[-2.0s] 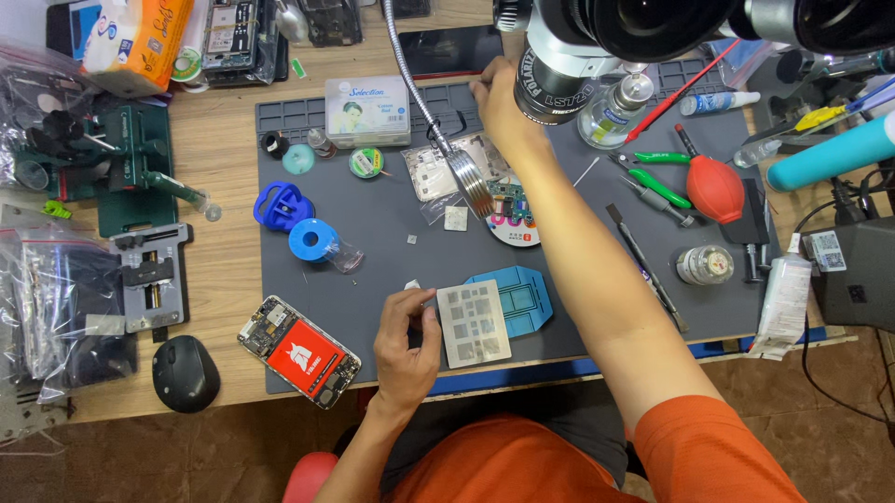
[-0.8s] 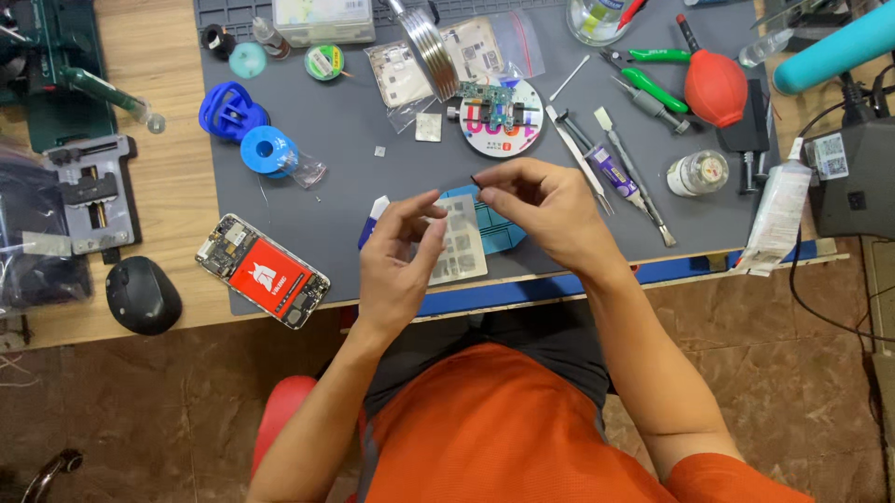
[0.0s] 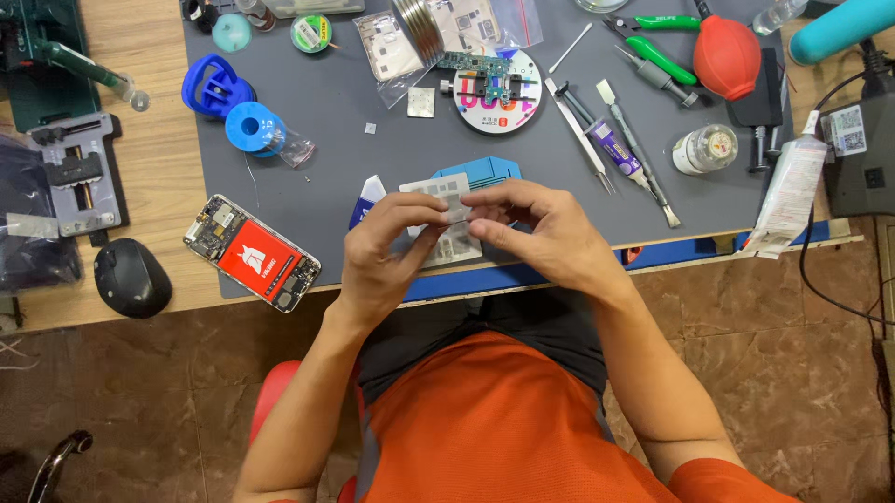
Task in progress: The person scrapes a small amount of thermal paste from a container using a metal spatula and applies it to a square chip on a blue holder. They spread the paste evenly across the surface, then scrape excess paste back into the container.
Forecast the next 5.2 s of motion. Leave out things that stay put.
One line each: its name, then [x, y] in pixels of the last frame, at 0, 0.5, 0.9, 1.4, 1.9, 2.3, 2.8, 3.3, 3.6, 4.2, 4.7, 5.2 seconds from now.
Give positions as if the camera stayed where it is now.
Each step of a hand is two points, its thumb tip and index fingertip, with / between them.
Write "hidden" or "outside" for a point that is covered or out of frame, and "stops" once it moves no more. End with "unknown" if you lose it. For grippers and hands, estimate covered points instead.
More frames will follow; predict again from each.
small square chip: [457, 210] [459, 217] [427, 201] [450, 215] stops
left hand: [441, 222]/[445, 217] [452, 234]/[449, 222] [416, 206]/[415, 196] [442, 216]/[443, 211] [442, 211]/[445, 202] [444, 213]/[444, 205] [444, 213]/[446, 205] [407, 188]/[408, 173] [340, 141]/[337, 109] [352, 168]/[351, 145] [268, 248]/[264, 231] [379, 224]/[384, 205]
right hand: [467, 228]/[461, 204] [463, 222]/[458, 204] [506, 172]/[506, 144] [531, 163]/[526, 156] [526, 164]/[519, 159] [525, 164]/[519, 161] [526, 166]/[520, 162] [530, 165]/[522, 162] [588, 150]/[579, 136] [651, 172]/[654, 168] [590, 192]/[595, 183] [604, 182]/[617, 166]

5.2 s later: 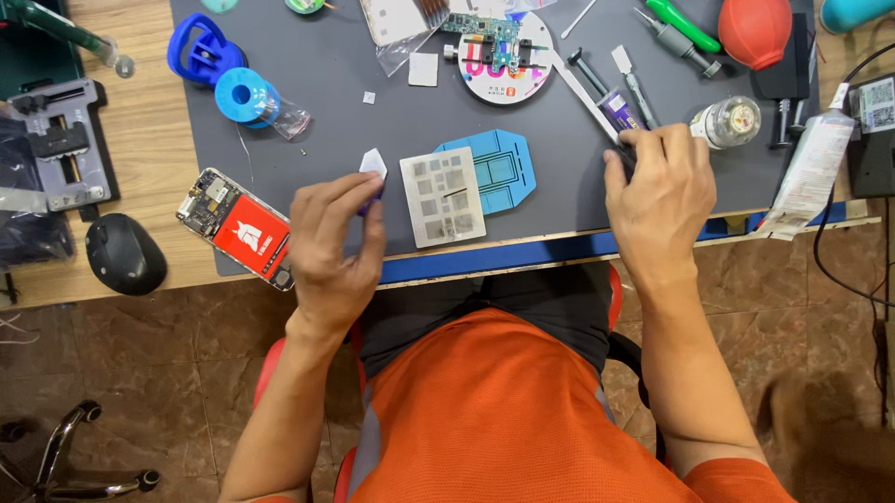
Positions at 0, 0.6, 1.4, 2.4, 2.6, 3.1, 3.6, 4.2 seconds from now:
metal tweezers: [590, 105] [474, 207] [362, 177] [380, 176] [381, 176] [382, 176] [382, 176] [373, 175]
left hand: [376, 200]/[382, 180] [470, 245]/[469, 192] [376, 173]/[372, 157] [388, 171]/[371, 150] [388, 169]/[372, 150] [389, 167]/[373, 151] [391, 168]/[374, 156] [390, 167]/[375, 161]
right hand: [614, 157]/[629, 141] [526, 222]/[520, 209] [551, 137]/[541, 129] [550, 142]/[540, 138] [549, 142]/[539, 138] [549, 141]/[539, 139] [550, 143]/[540, 138] [561, 140]/[549, 135]

